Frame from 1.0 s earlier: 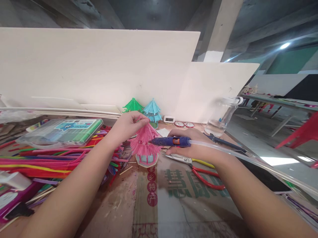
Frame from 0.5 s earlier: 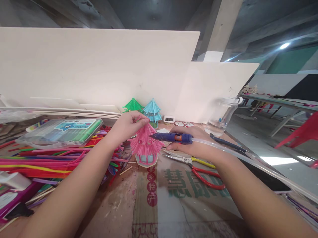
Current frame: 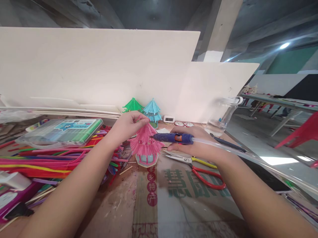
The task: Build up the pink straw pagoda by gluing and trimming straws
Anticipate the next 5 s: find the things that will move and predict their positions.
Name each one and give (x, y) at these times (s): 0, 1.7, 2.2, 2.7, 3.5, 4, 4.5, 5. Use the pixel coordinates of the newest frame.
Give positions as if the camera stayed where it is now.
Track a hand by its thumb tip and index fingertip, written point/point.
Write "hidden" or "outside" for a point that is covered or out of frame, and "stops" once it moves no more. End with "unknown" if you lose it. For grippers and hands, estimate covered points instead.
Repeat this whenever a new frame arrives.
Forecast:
blue hot glue gun: (175, 138) (186, 120) (178, 122) (178, 124) (177, 129) stops
left hand: (150, 119)/(147, 125) (151, 120)/(149, 125) (131, 97)/(137, 107) (142, 106)/(142, 114) (151, 120)/(150, 119) (145, 114)/(145, 113) (152, 121)/(150, 123) (152, 122)/(150, 125)
right hand: (166, 147)/(171, 140) (182, 124)/(180, 125) (175, 125)/(176, 127) unknown

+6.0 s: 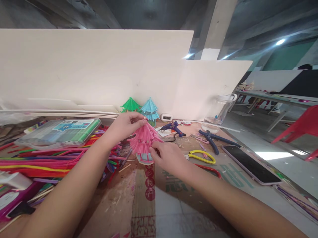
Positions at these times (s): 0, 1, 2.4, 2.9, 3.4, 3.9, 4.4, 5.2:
right hand: (151, 148)/(153, 154) (151, 145)/(153, 149) (148, 142)/(151, 146) (149, 146)/(151, 147) (149, 142)/(152, 147) (148, 140)/(150, 145) (148, 142)/(152, 148) (148, 143)/(153, 148)

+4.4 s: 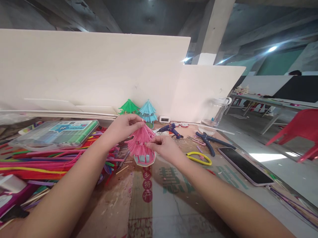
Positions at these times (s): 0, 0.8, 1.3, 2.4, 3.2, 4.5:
right hand: (146, 144)/(150, 150) (146, 145)/(150, 150) (147, 145)/(150, 149) (148, 144)/(153, 150) (150, 138)/(155, 147) (175, 151)/(173, 152)

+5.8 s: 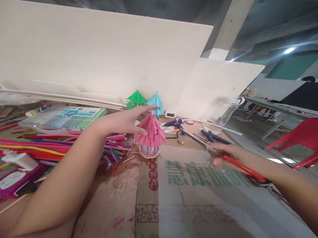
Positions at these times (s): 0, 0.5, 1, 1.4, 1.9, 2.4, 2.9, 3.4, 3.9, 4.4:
scissors with red and yellow handles: (216, 153) (192, 143) (185, 143) (186, 144) (183, 143) (185, 142) (185, 141) (185, 146) (187, 162) (195, 162)
left hand: (147, 133)/(156, 108) (147, 133)/(160, 109) (148, 132)/(162, 109) (147, 130)/(161, 109) (148, 130)/(162, 109) (148, 130)/(163, 109) (146, 129)/(163, 109) (147, 129)/(161, 108) (154, 114)/(157, 110) (154, 111)/(154, 114)
right hand: (211, 161)/(206, 158) (190, 150)/(181, 144) (184, 150)/(179, 149) (184, 151)/(179, 150) (183, 149)/(177, 150) (183, 150)/(182, 149) (181, 150)/(182, 149) (183, 156)/(183, 153) (191, 166)/(180, 158) (163, 135)/(161, 132)

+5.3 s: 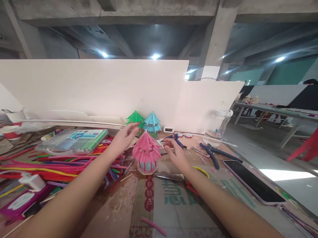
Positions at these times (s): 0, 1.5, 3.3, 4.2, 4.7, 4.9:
pink straw pagoda: (147, 153) (149, 153) (144, 155) (147, 154) (142, 147) (145, 150)
scissors with red and yellow handles: (185, 178) (185, 178) (189, 184) (172, 170) stops
left hand: (140, 128)/(139, 125) (142, 157)/(136, 141) (135, 169)/(134, 161) (135, 157)/(138, 155) (129, 152)/(131, 153) (132, 154)/(135, 154)
right hand: (164, 145)/(163, 141) (159, 164)/(156, 143) (199, 185)/(189, 181) (187, 173)/(177, 172) (179, 174)/(173, 173) (178, 176)/(172, 174)

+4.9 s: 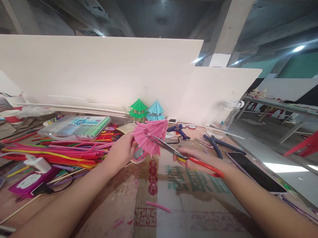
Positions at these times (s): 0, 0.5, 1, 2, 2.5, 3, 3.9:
left hand: (135, 141)/(138, 141) (136, 143)/(140, 142) (135, 144)/(138, 145) (136, 144)/(138, 147) stops

